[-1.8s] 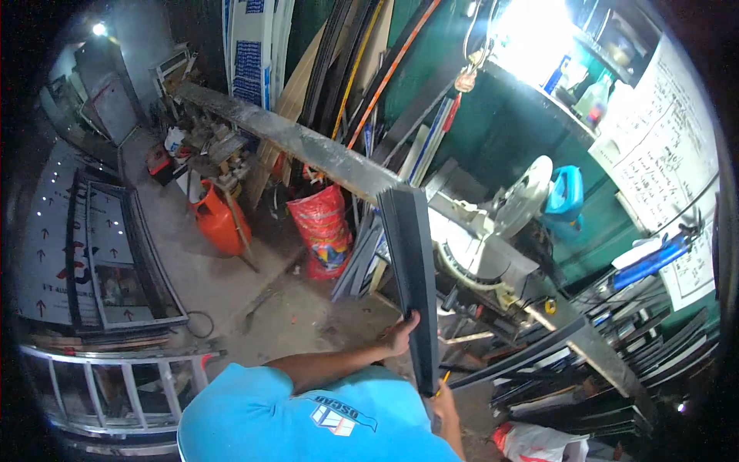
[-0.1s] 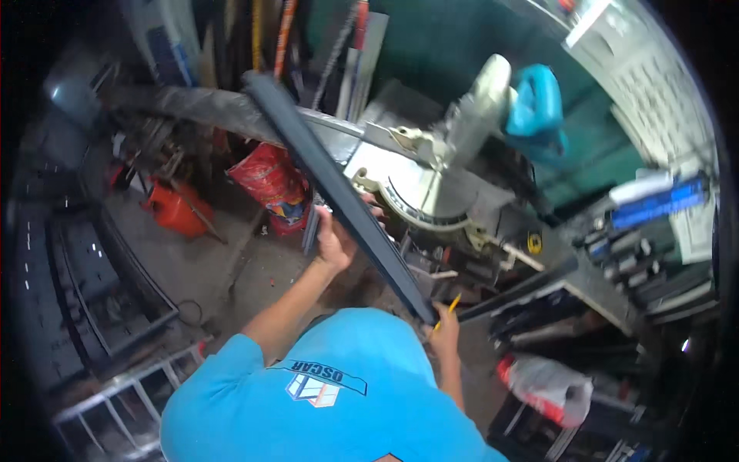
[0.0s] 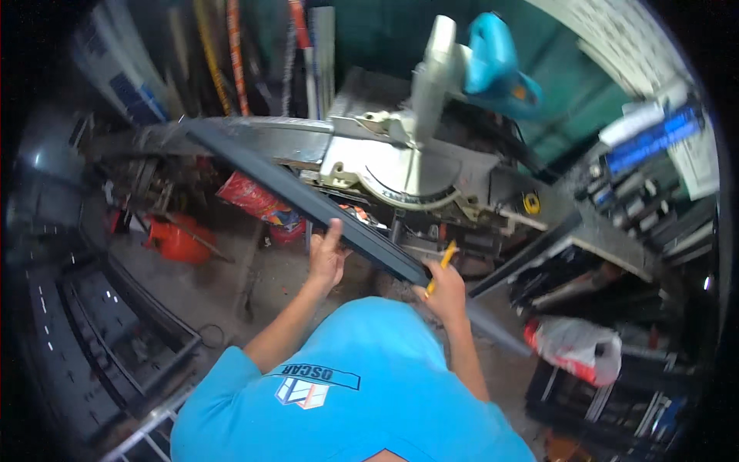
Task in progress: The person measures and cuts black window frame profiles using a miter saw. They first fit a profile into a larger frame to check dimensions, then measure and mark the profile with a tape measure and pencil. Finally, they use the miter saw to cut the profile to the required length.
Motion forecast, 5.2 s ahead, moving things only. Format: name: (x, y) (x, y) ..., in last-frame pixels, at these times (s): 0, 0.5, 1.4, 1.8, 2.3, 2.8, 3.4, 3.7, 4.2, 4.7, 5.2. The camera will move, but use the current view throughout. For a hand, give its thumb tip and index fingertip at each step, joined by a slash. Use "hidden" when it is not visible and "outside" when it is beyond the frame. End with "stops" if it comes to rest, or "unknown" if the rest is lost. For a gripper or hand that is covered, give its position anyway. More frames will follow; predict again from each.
long black window frame profile: (358, 238) (326, 200) (297, 163) (279, 155) stops
yellow pencil: (441, 268) (418, 202) (540, 205) (505, 202) (417, 182) (321, 169) (348, 151) (339, 146) (343, 135) (391, 142) (396, 130)
yellow and black tape measure: (531, 203) (531, 203) (520, 205) (487, 202) (317, 185) (291, 179) (310, 163) (305, 157) (313, 148) (354, 140) (375, 145)
left hand: (331, 220)/(344, 217) (215, 168)/(221, 172) (248, 137)/(259, 159) (339, 177)/(347, 188) (325, 192)/(330, 177) (294, 175)/(299, 177) (210, 136)/(219, 144) (208, 139)/(214, 150) (260, 159)/(263, 136) (267, 152)/(270, 129) (364, 199)/(373, 158)
right hand: (416, 288)/(426, 261) (413, 216)/(415, 216) (515, 205)/(533, 191) (479, 208)/(494, 190) (345, 175)/(341, 169) (304, 199)/(310, 168) (338, 181)/(340, 164) (329, 174)/(331, 158) (328, 165)/(338, 148) (379, 164)/(387, 150) (375, 155)/(388, 142)

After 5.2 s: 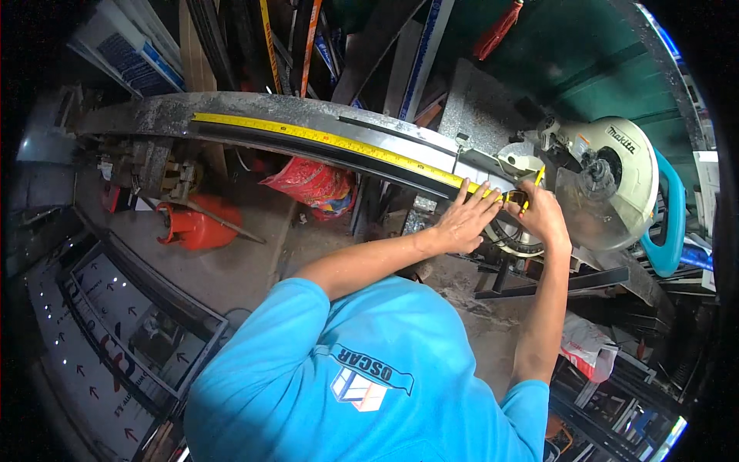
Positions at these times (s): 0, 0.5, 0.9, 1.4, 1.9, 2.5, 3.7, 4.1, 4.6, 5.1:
long black window frame profile: (381, 165) (381, 165) (381, 165) (381, 165) (381, 165) (381, 165) (381, 165) (381, 165) (445, 179) (496, 183)
yellow pencil: (535, 186) (464, 186) (413, 173) (413, 182) (413, 181) (412, 179) (487, 223) (492, 298) (520, 276) (552, 300)
yellow and black tape measure: (516, 200) (518, 202) (521, 204) (521, 205) (521, 204) (520, 203) (474, 214) (488, 288) (521, 270) (530, 268)
right hand: (510, 207)/(520, 192) (452, 171)/(442, 159) (393, 160)/(388, 152) (391, 169)/(396, 168) (392, 167)/(396, 167) (392, 167)/(395, 167) (486, 211)/(500, 206) (485, 285)/(499, 280) (515, 265)/(531, 261) (547, 289)/(559, 284)

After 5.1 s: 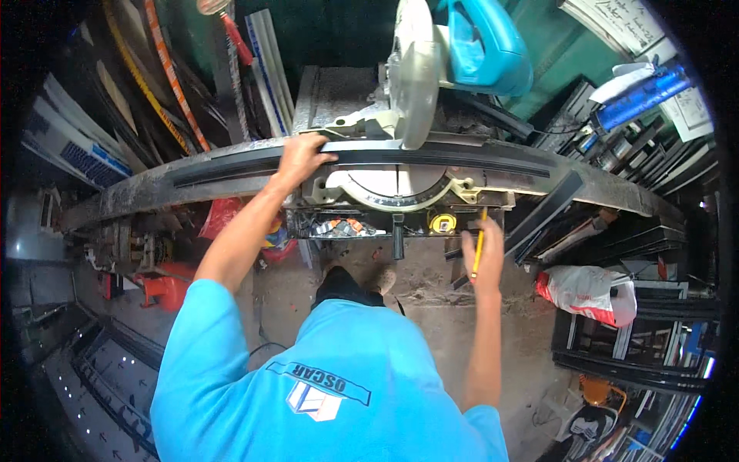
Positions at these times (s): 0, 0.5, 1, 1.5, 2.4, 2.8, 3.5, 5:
long black window frame profile: (364, 154) (377, 148) (391, 151) (407, 156) (407, 161) (405, 159) (405, 156) (406, 152)
yellow pencil: (479, 245) (571, 229) (608, 83) outside (523, 106) (518, 122) (515, 126) (534, 124)
miter saw with teal handle: (436, 60) (436, 60) (436, 60) (438, 68) (417, 105) (421, 112) (419, 113) (417, 117)
left hand: (334, 158)/(327, 143) (341, 157)/(340, 138) (333, 158)/(329, 144) (358, 158)/(355, 144) (341, 161)/(330, 147) (342, 159)/(330, 145) (343, 158)/(328, 144) (347, 157)/(340, 145)
right hand: (466, 234)/(479, 222) (564, 195)/(566, 171) (556, 18)/(553, 11) (491, 8)/(511, 16) (483, 89)/(503, 86) (479, 102)/(503, 98) (477, 105)/(501, 100) (504, 87)/(488, 114)

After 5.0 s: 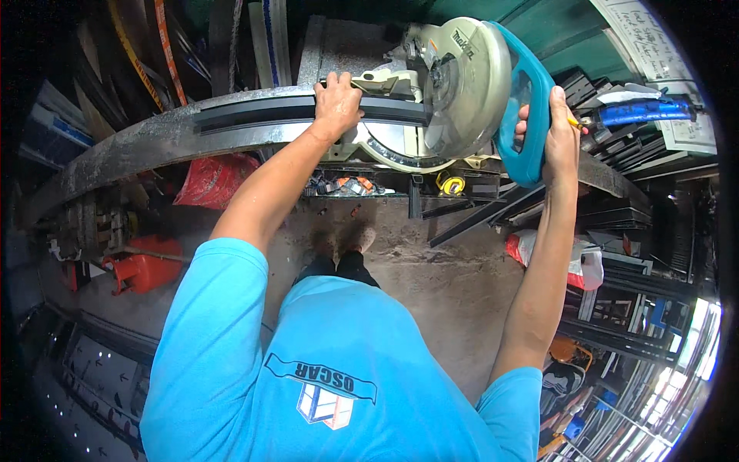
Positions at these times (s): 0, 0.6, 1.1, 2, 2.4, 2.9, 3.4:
yellow pencil: (574, 122) (569, 126) (545, 132) (512, 152) (504, 151) (497, 153) (507, 139)
miter saw with teal handle: (476, 90) (479, 93) (476, 100) (471, 104) (465, 101) (461, 105) (469, 99)
left hand: (360, 113)/(354, 100) (359, 113)/(353, 100) (353, 113)/(350, 97) (349, 110)/(344, 92) stops
right hand: (558, 87)/(532, 101) (555, 92)/(529, 104) (540, 100)/(515, 107) (518, 125)/(496, 138) (510, 125)/(493, 138) (504, 129)/(488, 138) (512, 116)/(492, 129)

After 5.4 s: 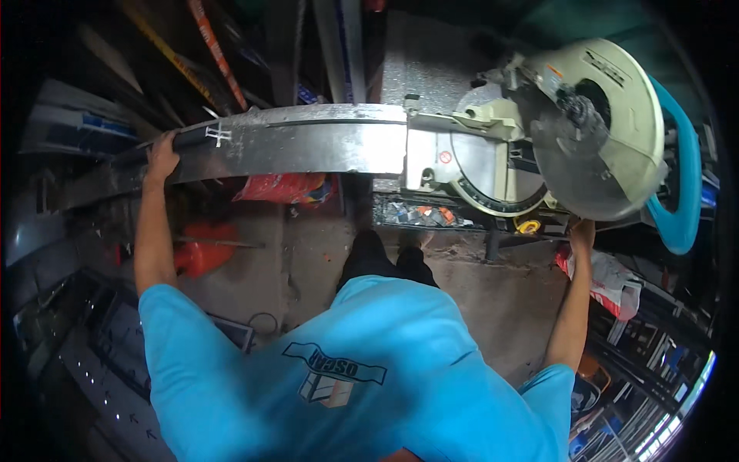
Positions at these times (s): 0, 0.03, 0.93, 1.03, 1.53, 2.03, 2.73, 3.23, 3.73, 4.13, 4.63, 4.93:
long black window frame profile: (589, 199) (585, 197) (539, 186) (532, 185) (469, 160) (457, 171) (457, 171) (457, 171) (457, 171) (457, 171) (439, 169) (399, 164)
yellow pencil: hidden hidden (538, 189) (537, 183) (529, 212) (527, 242) (520, 241) (569, 231) (570, 208) (565, 205) (556, 196) (548, 191)
yellow and black tape measure: (528, 226) (528, 226) (528, 226) (528, 226) (520, 219) (513, 239) (506, 237) (570, 225) (571, 201) (568, 204) (555, 195) (544, 185)
left hand: (166, 158)/(170, 134) (167, 159)/(171, 133) (451, 169)/(459, 144) (434, 157)/(437, 145) (346, 140)/(350, 119) (497, 232)/(488, 232) (480, 219)/(475, 206) (317, 122)/(314, 121) (282, 124)/(280, 127) (394, 143)/(388, 120) (390, 140)/(395, 126) (336, 147)/(337, 129)
right hand: (571, 212)/(576, 204) (570, 214)/(576, 206) (539, 178)/(539, 164) (534, 182)/(535, 171) (509, 215)/(535, 197) (496, 246)/(517, 227) (496, 249)/(507, 215) (550, 224)/(564, 196) (555, 201)/(565, 173) (550, 200)/(558, 172) (537, 199)/(546, 166) (531, 191)/(539, 162)

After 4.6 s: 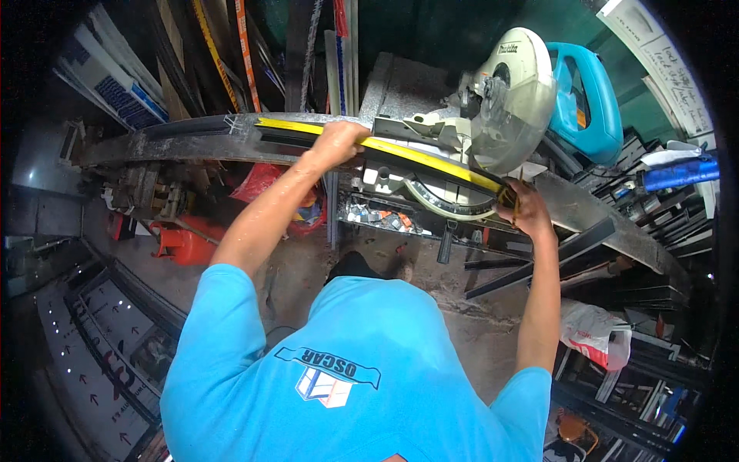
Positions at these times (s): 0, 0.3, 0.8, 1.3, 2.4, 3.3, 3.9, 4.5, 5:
long black window frame profile: (387, 157) (358, 156) (366, 156) (353, 156) stops
yellow pencil: (515, 208) (503, 198) (503, 196) (580, 245) (497, 233) (467, 189) (465, 174) stops
yellow and black tape measure: (507, 196) (494, 186) (496, 182) (578, 232) (473, 195) (466, 201) (480, 194) stops
left hand: (361, 148)/(367, 137) (320, 150)/(324, 136) (372, 147)/(364, 142) stops
right hand: (495, 209)/(505, 180) (486, 198)/(493, 170) (485, 195)/(498, 163) (566, 230)/(584, 229) (493, 216)/(485, 221) (452, 174)/(453, 164) (443, 161)/(443, 161) stops

